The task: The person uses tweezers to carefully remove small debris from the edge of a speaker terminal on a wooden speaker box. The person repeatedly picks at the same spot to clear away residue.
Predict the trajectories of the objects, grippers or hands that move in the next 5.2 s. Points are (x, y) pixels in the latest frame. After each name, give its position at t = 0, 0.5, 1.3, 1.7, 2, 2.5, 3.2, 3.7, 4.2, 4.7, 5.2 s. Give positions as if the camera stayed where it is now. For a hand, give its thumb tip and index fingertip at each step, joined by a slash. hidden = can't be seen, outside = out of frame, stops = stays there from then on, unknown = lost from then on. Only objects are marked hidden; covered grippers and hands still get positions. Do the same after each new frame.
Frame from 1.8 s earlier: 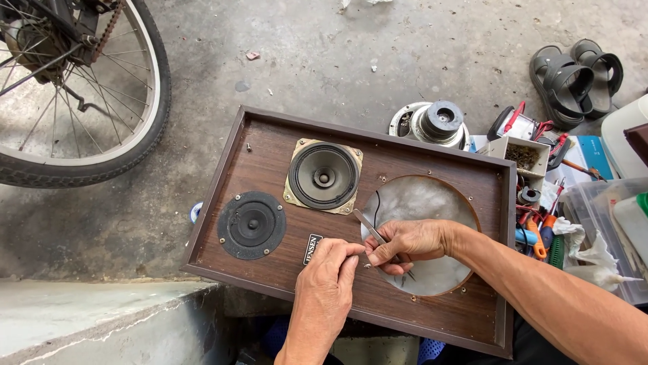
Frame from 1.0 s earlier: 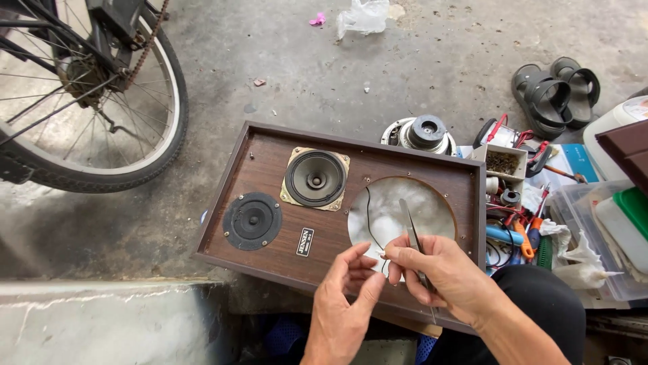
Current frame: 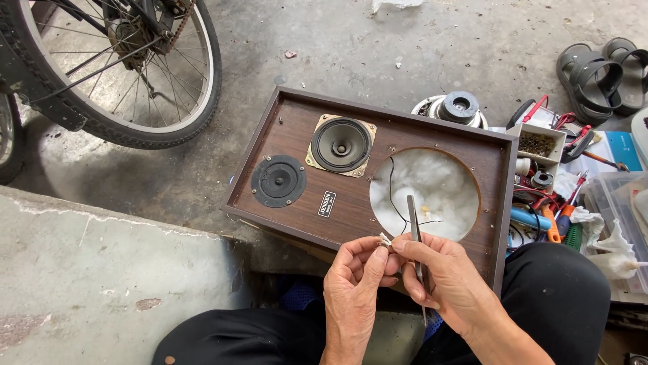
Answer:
metal tweezers: (417, 255) (416, 258) (417, 257) (404, 259) (400, 257) (416, 248) (447, 231) (425, 227) (423, 227) stops
small white scrap: (386, 240) (382, 241) (384, 242) (376, 247) (374, 242) (364, 224) (373, 220) stops
left hand: (382, 250)/(384, 244) (375, 248)/(381, 251) (383, 254)/(379, 236) (376, 251)/(381, 246) (373, 246)/(375, 246) (360, 225)/(362, 225) (368, 220)/(368, 221) stops
right hand: (396, 243)/(395, 254) (395, 243)/(392, 253) (394, 245)/(392, 256) (385, 248)/(383, 262) (381, 244)/(378, 256) (405, 220)/(384, 244) (424, 228)/(423, 222) (404, 226)/(403, 220) (401, 226)/(400, 222) (404, 226)/(400, 225) (398, 227)/(399, 223)

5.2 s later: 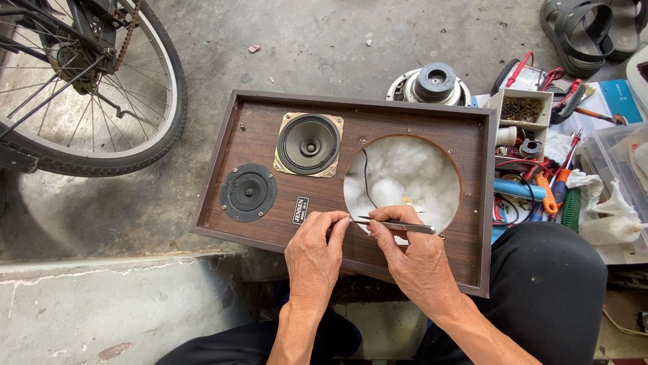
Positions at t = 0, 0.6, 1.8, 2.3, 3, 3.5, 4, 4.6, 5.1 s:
metal tweezers: (397, 225) (392, 222) (399, 228) (396, 220) (384, 213) (376, 210) (384, 198) (384, 200) (377, 201)
left hand: (345, 220)/(346, 220) (346, 222)/(346, 224) (352, 233)/(348, 216) (346, 225)/(348, 225) (345, 222)/(348, 221) (344, 228)/(347, 219) stops
right hand: (374, 226)/(375, 221) (368, 227)/(373, 221) (375, 230)/(379, 225) (373, 225)/(374, 223) (363, 223)/(368, 216) (360, 221)/(357, 216) (359, 212)/(361, 211) (358, 212)/(359, 210) (358, 214)/(354, 210)

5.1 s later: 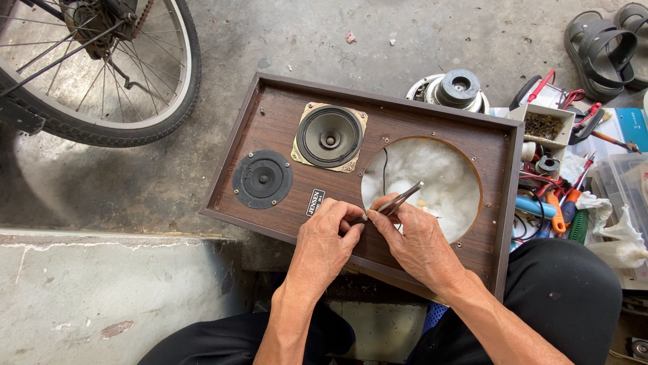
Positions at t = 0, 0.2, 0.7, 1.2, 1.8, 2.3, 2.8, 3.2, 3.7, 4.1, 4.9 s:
metal tweezers: (395, 202) (389, 205) (396, 197) (387, 188) (388, 190) (384, 195) (381, 197) (379, 195) (437, 176) (423, 207) (401, 213)
right hand: (374, 213)/(370, 208) (372, 214)/(369, 208) (377, 205)/(379, 209) (375, 204)/(370, 198) (377, 208)/(373, 204) (377, 215)/(372, 212) (371, 215)/(369, 211) (369, 211)/(368, 210) (429, 196)/(409, 198) (391, 214)/(390, 207) (380, 224)/(378, 219)

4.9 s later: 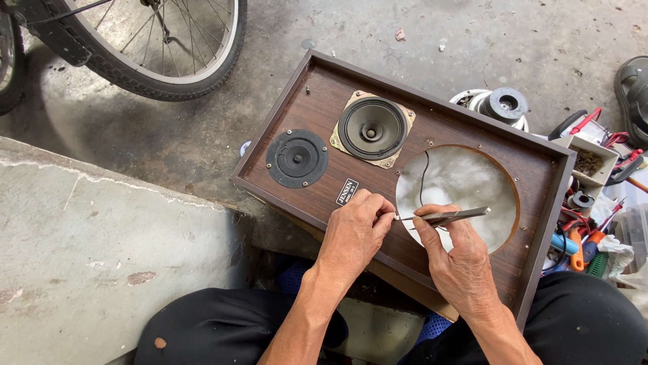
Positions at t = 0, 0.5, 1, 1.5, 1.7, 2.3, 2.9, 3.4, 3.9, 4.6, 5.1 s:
metal tweezers: (443, 216) (440, 218) (437, 220) (438, 219) (439, 219) (438, 221) (433, 222) (433, 219) (428, 218) (430, 214) (427, 212)
right hand: (419, 223)/(417, 217) (416, 224)/(415, 217) (416, 223)/(414, 217) (414, 223)/(412, 216) (414, 223)/(411, 215) (413, 224)/(411, 216) (410, 225)/(408, 218) (409, 225)/(405, 216) (404, 223)/(400, 216) stops

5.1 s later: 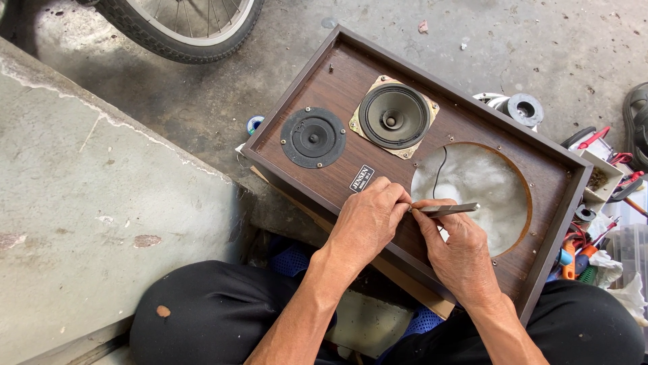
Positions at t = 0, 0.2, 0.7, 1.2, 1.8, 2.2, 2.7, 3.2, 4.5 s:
metal tweezers: (443, 209) (443, 209) (456, 210) (497, 183) (398, 230) (398, 230) (398, 230) (415, 226) (475, 209)
left hand: (406, 204)/(403, 204) (405, 204)/(403, 205) (407, 203)/(403, 205) (407, 202)/(406, 205) (374, 193)/(384, 173) (374, 195)/(387, 176) (379, 195)/(391, 179) (432, 200)/(469, 186) (413, 214)/(410, 203)
right hand: (418, 214)/(414, 211) (418, 214)/(413, 208) (427, 217)/(422, 206) (500, 219)/(491, 241) (443, 205)/(434, 210) (413, 203)/(411, 189) (412, 204)/(415, 200) (415, 243)/(433, 241) (438, 206)/(439, 200)

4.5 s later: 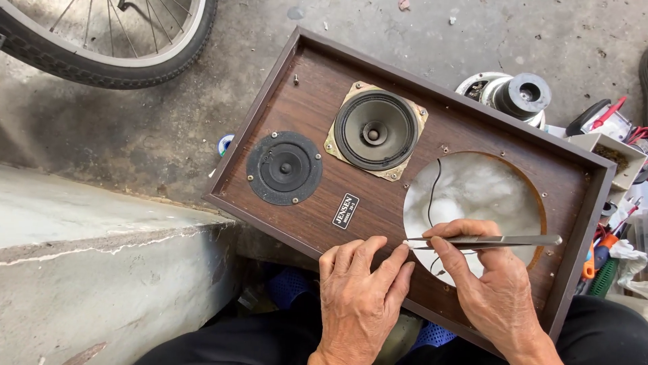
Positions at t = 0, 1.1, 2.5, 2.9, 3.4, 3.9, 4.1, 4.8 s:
metal tweezers: (482, 241) (467, 247) (501, 240) (472, 246) (475, 245) (470, 245) (474, 249) (448, 238)
left hand: (410, 259)/(404, 247) (407, 261)/(397, 245) (408, 249)/(403, 251) (404, 250)/(402, 252) (401, 249)/(399, 254) (402, 249)/(399, 254) (403, 250)/(400, 252) (397, 247)/(403, 243)
right hand: (438, 244)/(439, 236) (427, 251)/(428, 241) (455, 245)/(464, 238) (441, 248)/(446, 253) (438, 250)/(445, 251) (433, 249)/(439, 251) (438, 253)/(444, 253) (428, 245)/(426, 235)

